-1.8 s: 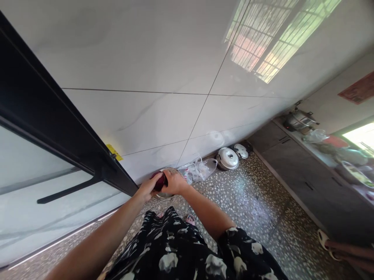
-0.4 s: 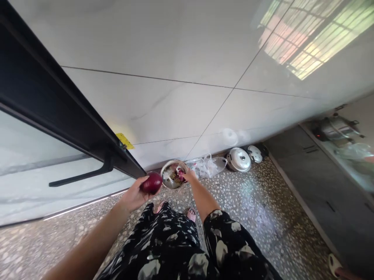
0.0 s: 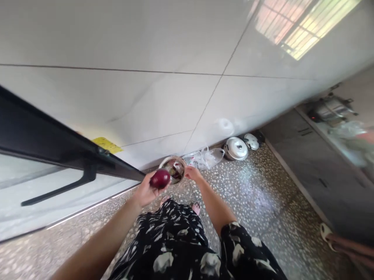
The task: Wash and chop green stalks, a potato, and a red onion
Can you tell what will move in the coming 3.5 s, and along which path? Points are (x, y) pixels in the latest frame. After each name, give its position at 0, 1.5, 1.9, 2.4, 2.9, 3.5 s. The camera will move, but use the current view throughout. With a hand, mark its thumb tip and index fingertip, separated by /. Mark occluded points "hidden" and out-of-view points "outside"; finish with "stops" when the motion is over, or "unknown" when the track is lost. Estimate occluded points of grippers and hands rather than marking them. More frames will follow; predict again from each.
red onion: (160, 180) outside outside outside outside outside
left hand: (159, 172)/(165, 172) outside outside outside outside outside
right hand: (186, 166)/(186, 167) outside outside outside outside outside

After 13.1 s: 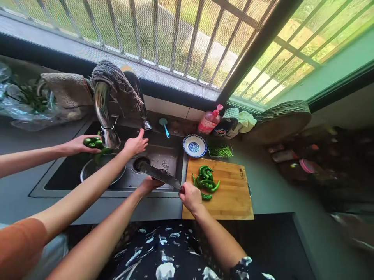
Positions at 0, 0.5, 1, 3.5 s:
red onion: hidden (166, 178) (169, 175) (161, 168)
cleaver with dark red handle: (162, 177) (170, 176) (170, 171) (177, 158)
right hand: (181, 192)/(181, 191) (184, 194)/(183, 190) (180, 188)/(181, 189) (179, 175)/(180, 177)

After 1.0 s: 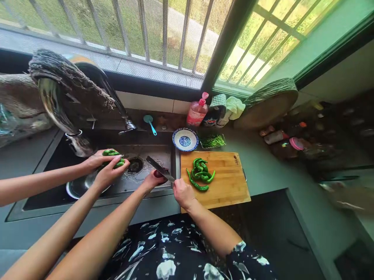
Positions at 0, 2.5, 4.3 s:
red onion: (161, 173) (152, 168) (151, 180)
cleaver with dark red handle: (161, 170) (167, 155) (150, 171)
left hand: (169, 178)/(167, 175) (151, 164)/(155, 163) (124, 167)/(130, 165)
right hand: (174, 185)/(176, 186) (172, 172)/(173, 174) (167, 183)/(167, 182)

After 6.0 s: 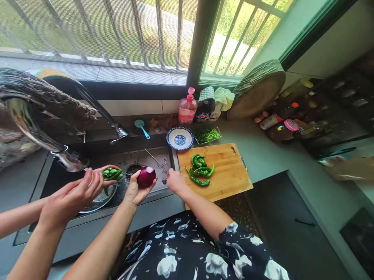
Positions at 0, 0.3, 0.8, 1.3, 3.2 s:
red onion: hidden hidden (110, 178) (98, 176) (18, 199)
cleaver with dark red handle: (155, 159) (158, 161) (144, 163) (131, 174) (109, 177)
right hand: (169, 175)/(169, 174) (167, 173)/(169, 172) (156, 165)/(156, 165) (141, 178)/(141, 175) (116, 179)/(117, 178)

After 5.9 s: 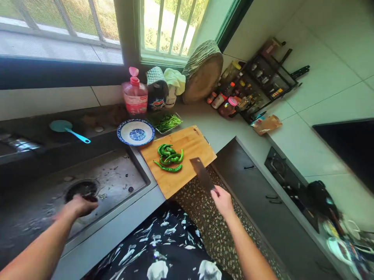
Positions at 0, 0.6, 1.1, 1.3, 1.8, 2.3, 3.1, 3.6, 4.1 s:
red onion: (89, 200) (143, 172) (180, 152) (195, 146) (198, 147) (199, 148) (197, 147) stops
cleaver with dark red handle: (202, 174) (220, 163) (232, 155) (236, 152) (206, 136) (205, 140) (203, 140) (200, 141) (195, 142)

